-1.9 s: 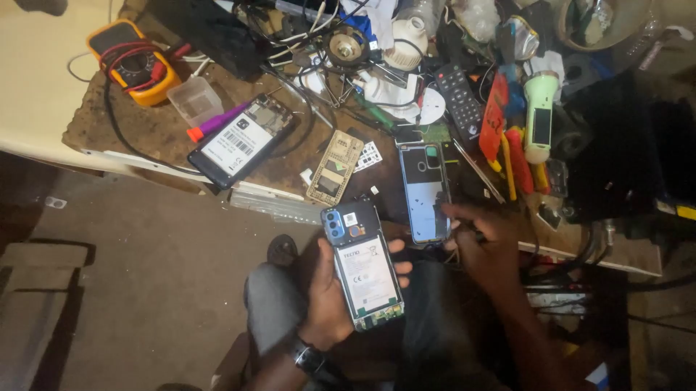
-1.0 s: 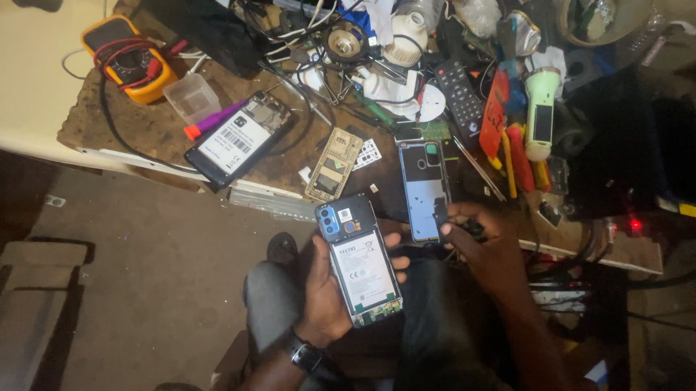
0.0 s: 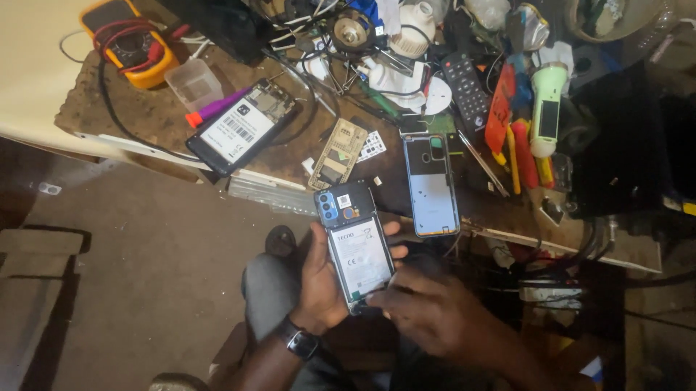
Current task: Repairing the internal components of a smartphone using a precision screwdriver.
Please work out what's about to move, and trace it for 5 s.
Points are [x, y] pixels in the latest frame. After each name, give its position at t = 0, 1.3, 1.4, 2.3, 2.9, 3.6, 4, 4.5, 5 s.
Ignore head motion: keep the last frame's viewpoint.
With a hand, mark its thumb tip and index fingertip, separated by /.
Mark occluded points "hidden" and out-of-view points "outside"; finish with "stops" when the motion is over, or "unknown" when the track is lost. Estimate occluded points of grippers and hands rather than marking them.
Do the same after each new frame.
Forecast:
opened Tecno smartphone with white battery: [357, 249] [354, 249] [354, 250] [358, 249] [408, 311] [383, 310] [381, 304] stops
green precision screwdriver: hidden hidden hidden [391, 343] [426, 320] [476, 288] [563, 309] [471, 291] [457, 303]
small black plastic phone board cover: [368, 304] [362, 308] [361, 309] [394, 292] [461, 273] [420, 264] [419, 257] stops
left hand: [312, 224]/[382, 216] [312, 225]/[380, 218] [311, 224]/[382, 219] [305, 243]/[365, 213] [374, 298]/[429, 290] [352, 265]/[422, 270] [333, 247]/[416, 255] [335, 251]/[420, 261] [333, 250]/[420, 265]
right hand: [392, 318]/[370, 300] [383, 327]/[363, 302] [382, 324]/[363, 305] [382, 298]/[389, 282] [468, 293]/[461, 273] [447, 283]/[449, 263] [579, 353]/[572, 326] [498, 309]/[489, 290] [491, 330]/[472, 305]

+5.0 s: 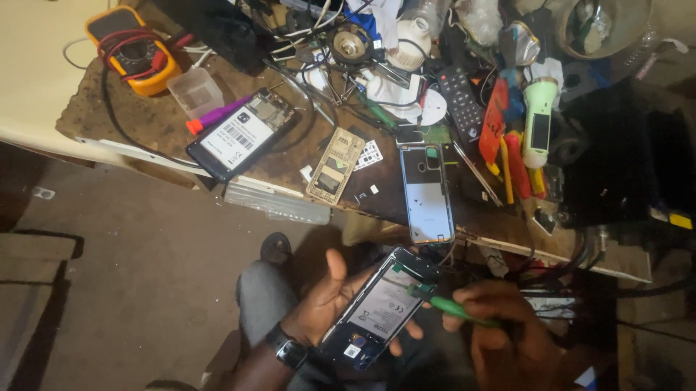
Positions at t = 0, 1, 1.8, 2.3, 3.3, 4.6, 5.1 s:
green precision screwdriver: [455, 308] [443, 316] [447, 314] [446, 313] hidden [454, 298] [445, 294]
small black plastic phone board cover: [418, 264] [416, 261] [418, 261] [417, 259] [415, 261] [401, 261] [400, 263]
left hand: [333, 256]/[417, 271] [332, 255]/[416, 263] [332, 256]/[417, 270] [332, 255]/[415, 267] [340, 260]/[418, 264] [336, 259]/[411, 250] [337, 259]/[412, 254]
right hand: [488, 334]/[469, 310] [480, 346]/[464, 320] [485, 348]/[468, 320] [483, 348]/[463, 321] [494, 290]/[493, 285] [497, 315]/[481, 301] [486, 313]/[472, 298]

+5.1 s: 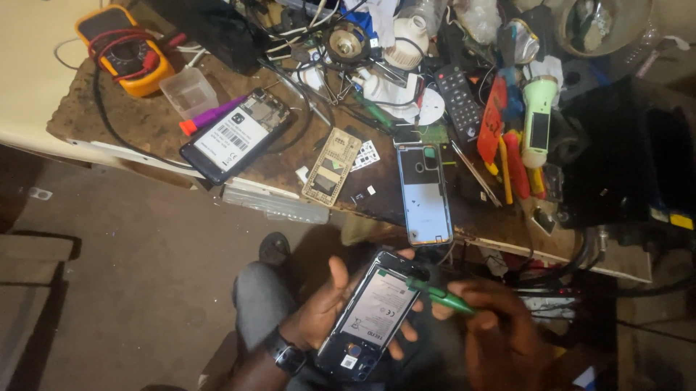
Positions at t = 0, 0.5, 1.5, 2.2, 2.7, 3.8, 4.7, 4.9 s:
green precision screwdriver: [444, 298] [478, 301] [441, 282] [440, 293] [452, 271] [405, 294] [405, 290] [400, 296]
small black plastic phone board cover: [399, 266] [399, 266] [397, 272] [390, 278] [389, 278] [369, 260] stops
left hand: [334, 262]/[411, 257] [339, 261]/[410, 257] [367, 272]/[421, 308] [384, 287]/[391, 297] [383, 276]/[405, 282] [316, 240]/[396, 246] stops
right hand: [486, 318]/[471, 302] [496, 316]/[516, 308] [413, 280]/[406, 278] [409, 291]/[406, 283] [439, 274]/[432, 252] [416, 294]/[435, 286] stops

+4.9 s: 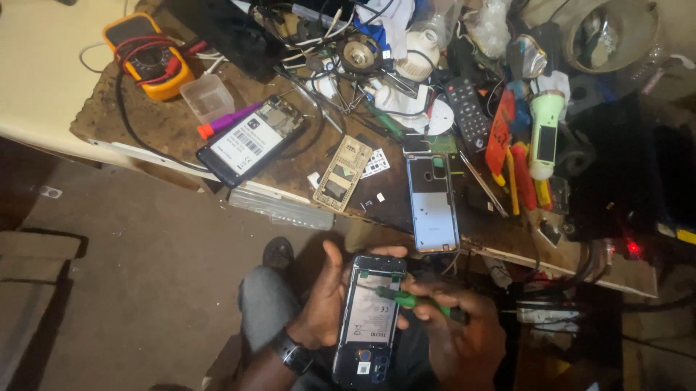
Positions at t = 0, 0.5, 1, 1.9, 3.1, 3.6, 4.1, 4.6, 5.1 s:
green precision screwdriver: [409, 300] [412, 300] [506, 251] [483, 234] [467, 283] [466, 284] [464, 281] [457, 281] [463, 283]
left hand: [328, 244]/[406, 252] [330, 244]/[408, 253] [358, 257]/[407, 253] [384, 277]/[407, 253] [387, 273]/[409, 256] [388, 277]/[408, 256] [382, 283]/[407, 256] stops
right hand: [422, 299]/[443, 295] [424, 302]/[445, 297] [518, 255]/[540, 258] [487, 240]/[504, 238] [476, 288]/[490, 281] [478, 290]/[495, 281] [474, 287]/[494, 277] [465, 287]/[482, 276] [472, 290]/[491, 279]

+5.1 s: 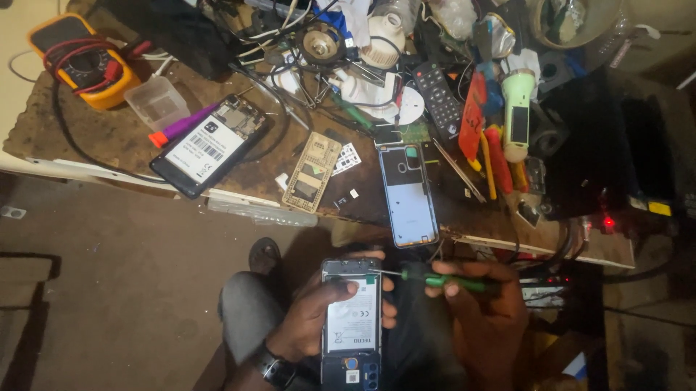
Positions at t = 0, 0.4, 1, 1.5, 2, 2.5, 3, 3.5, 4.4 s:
green precision screwdriver: [438, 279] [441, 278] [441, 279] [428, 290] hidden hidden hidden hidden [442, 229]
left hand: [355, 288]/[380, 256] [356, 289]/[381, 256] [357, 290]/[382, 256] [365, 283]/[380, 255] stops
right hand: [448, 286]/[466, 272] [449, 283]/[467, 271] [449, 282]/[467, 274] [433, 296]/[443, 291] [407, 289]/[407, 281] [407, 294]/[401, 279] [411, 294]/[403, 281] [407, 294]/[406, 287] [444, 238]/[456, 229]

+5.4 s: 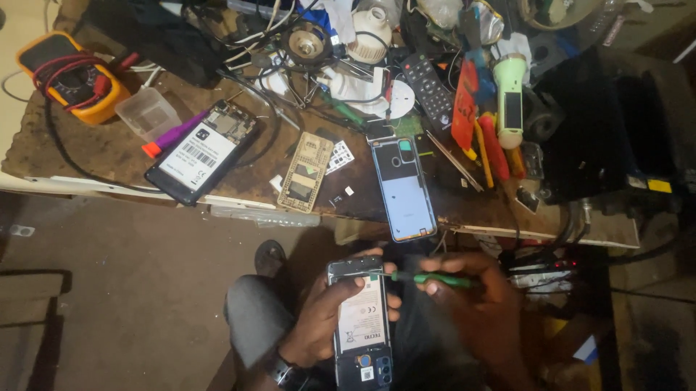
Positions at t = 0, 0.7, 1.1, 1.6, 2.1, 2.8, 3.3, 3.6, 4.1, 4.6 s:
green precision screwdriver: [427, 278] [423, 279] [424, 282] [426, 282] [424, 282] [424, 284] [423, 283] [423, 284] [422, 282] [407, 299]
right hand: [430, 287]/[447, 272] [424, 289]/[440, 272] [424, 295]/[442, 276] [428, 292]/[445, 273] [424, 296]/[442, 274] [424, 297]/[441, 276] [423, 298]/[440, 275] [424, 299]/[443, 277] [423, 297]/[440, 275] [419, 317]/[402, 294]

